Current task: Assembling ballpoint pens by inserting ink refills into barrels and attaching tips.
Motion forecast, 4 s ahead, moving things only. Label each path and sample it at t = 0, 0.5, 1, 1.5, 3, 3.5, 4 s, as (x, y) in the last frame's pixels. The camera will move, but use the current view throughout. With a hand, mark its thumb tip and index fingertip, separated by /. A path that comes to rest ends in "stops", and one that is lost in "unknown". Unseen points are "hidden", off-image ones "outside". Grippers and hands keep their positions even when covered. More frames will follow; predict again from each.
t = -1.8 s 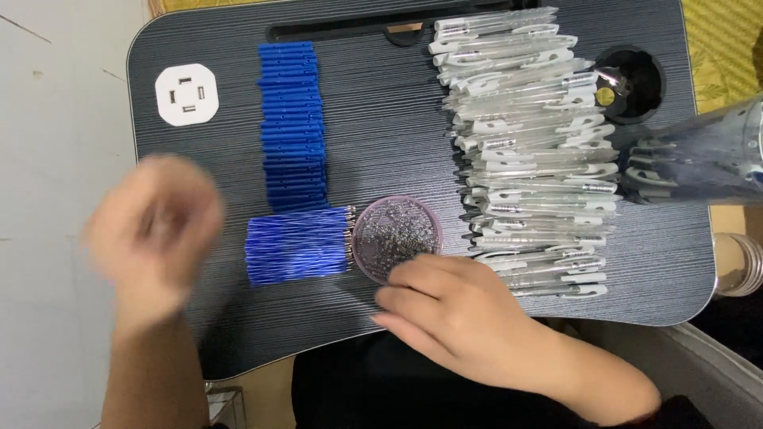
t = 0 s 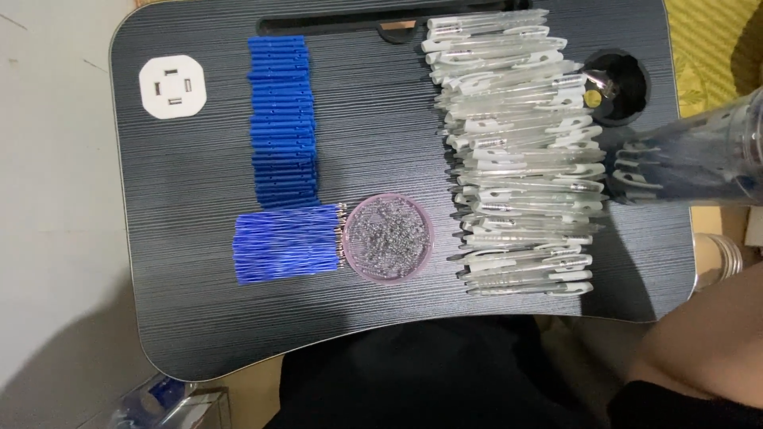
blue pen plunger: hidden hidden hidden (406, 303) (288, 83) (281, 85) (281, 85)
blue ink refill: hidden hidden hidden hidden (421, 252) (416, 246) (358, 252)

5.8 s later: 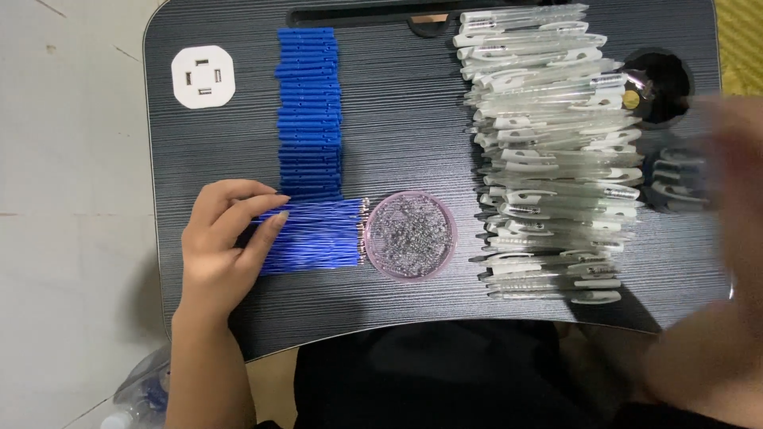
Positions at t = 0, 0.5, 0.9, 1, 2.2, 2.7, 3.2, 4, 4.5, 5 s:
clear pen barrel with white clip: hidden hidden hidden hidden (470, 354) (501, 285) (495, 280) (486, 273) (465, 295) (483, 218)
blue pen plunger: hidden hidden hidden hidden hidden (387, 269) (313, 148) hidden hidden hidden
blue ink refill: hidden hidden hidden hidden hidden hidden hidden hidden (431, 290) (259, 239)
left hand: (283, 210)/(282, 195) (275, 208)/(279, 201) (295, 225)/(292, 208) (317, 248)/(321, 230) (451, 367)/(448, 359) (358, 266)/(352, 264) (284, 158)/(276, 154) (379, 253)/(371, 233) (422, 301)/(420, 259) (275, 243)/(262, 233)

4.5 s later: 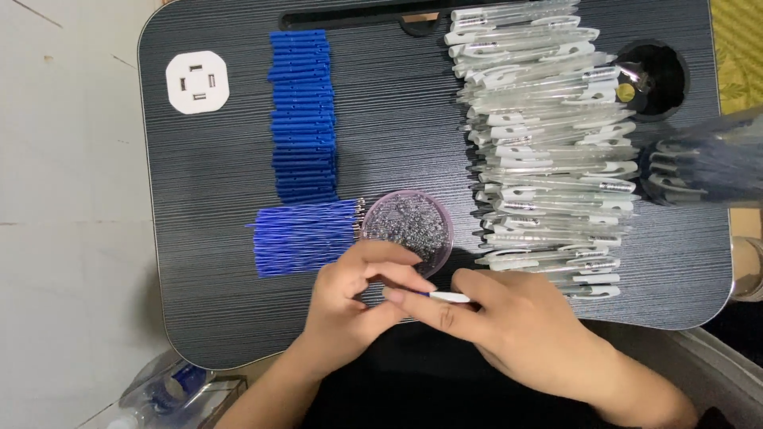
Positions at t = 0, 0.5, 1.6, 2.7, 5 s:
clear pen barrel with white clip: (455, 298) (473, 220) (633, 147) (569, 106) hidden
blue ink refill: (422, 293) (250, 246) (271, 242) hidden hidden
left hand: (413, 304)/(409, 262) (266, 250)/(253, 241) (255, 247)/(243, 242) (245, 231)/(246, 193) (319, 273)/(326, 249)
right hand: (457, 320)/(393, 293) (473, 259)/(425, 217) (629, 150)/(613, 131) (590, 117)/(592, 94) (664, 344)/(657, 290)

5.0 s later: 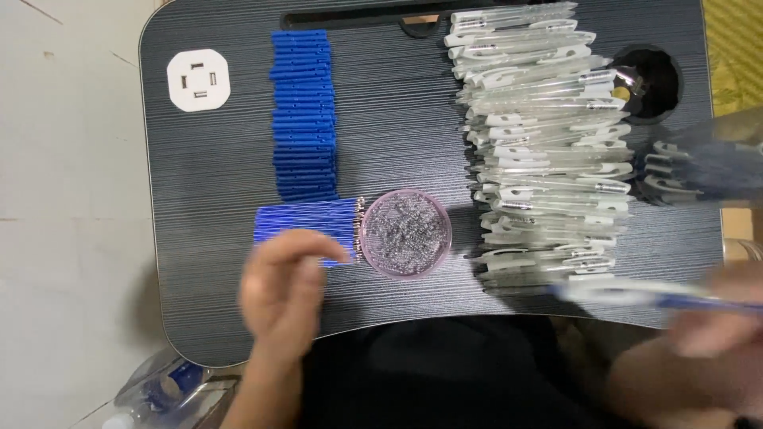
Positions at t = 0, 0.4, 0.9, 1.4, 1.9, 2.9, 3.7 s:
clear pen barrel with white clip: (662, 298) (530, 250) (498, 286) (585, 223) (579, 225) (539, 246) (600, 218)
blue pen plunger: (556, 290) (443, 278) (398, 252) (316, 196) (305, 82) hidden hidden
blue ink refill: (677, 300) (533, 250) (490, 282) (488, 223) (478, 226) (434, 250) (317, 218)
left hand: (323, 271)/(330, 247) (442, 295)/(436, 281) (389, 251)/(391, 249) (286, 219)/(277, 208) (270, 89)/(270, 82) (378, 272)/(392, 246) (289, 237)/(287, 229)
right hand: (666, 345)/(659, 291) (584, 231)/(568, 241) (537, 296)/(522, 295) (638, 220)/(617, 219) (630, 217)/(607, 218) (581, 241)/(561, 245) (573, 228)/(605, 208)

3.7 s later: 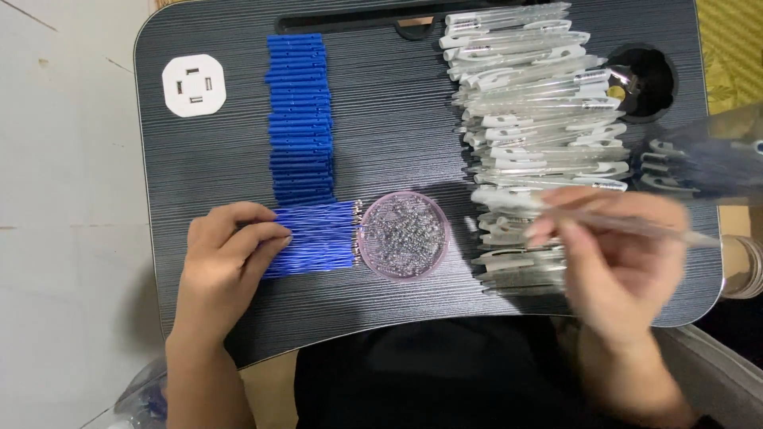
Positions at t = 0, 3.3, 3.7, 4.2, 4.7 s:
clear pen barrel with white clip: hidden (727, 298) (447, 301) (463, 276) (544, 237)
blue pen plunger: hidden hidden (420, 301) (354, 249) (293, 202)
left hand: (285, 241)/(283, 233) (341, 277)/(335, 255) (422, 314)/(417, 300) (408, 274)/(404, 276) (277, 223)/(263, 200)
right hand: (567, 229)/(598, 208) (601, 303)/(666, 261) (457, 317)/(428, 281) (467, 275)/(411, 245) (548, 252)/(505, 209)

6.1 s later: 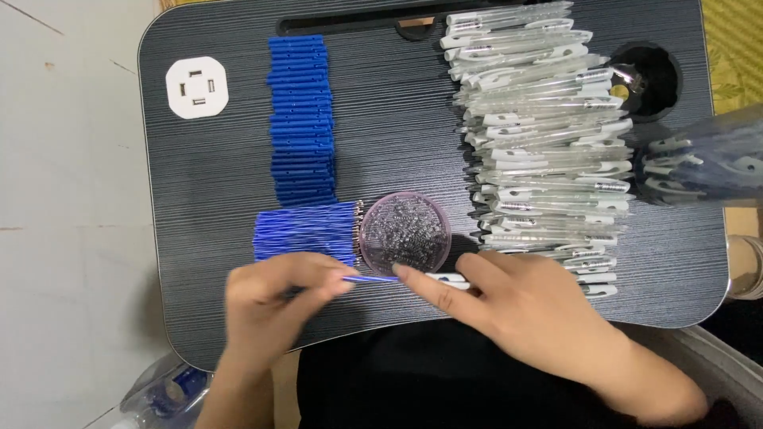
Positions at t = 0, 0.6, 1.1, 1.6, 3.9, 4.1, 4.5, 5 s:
clear pen barrel with white clip: (453, 280) (448, 213) (518, 169) (585, 126) hidden hidden hidden hidden
blue ink refill: (384, 279) (294, 234) hidden hidden hidden hidden hidden hidden
clear pen barrel with white clip: hidden hidden hidden hidden hidden (713, 317) (456, 324) (453, 291)
blue pen plunger: hidden hidden hidden hidden hidden hidden (422, 329) (340, 265)
left hand: (347, 288)/(338, 277) (270, 238)/(260, 233) (266, 230)/(261, 222) (250, 225)/(236, 194) (242, 240)/(226, 207) (335, 299)/(331, 273) (426, 346)/(420, 322) (416, 300)/(406, 305)
right hand: (468, 293)/(401, 262) (470, 259)/(449, 230) (566, 208)/(551, 173) (624, 148)/(672, 140) unknown

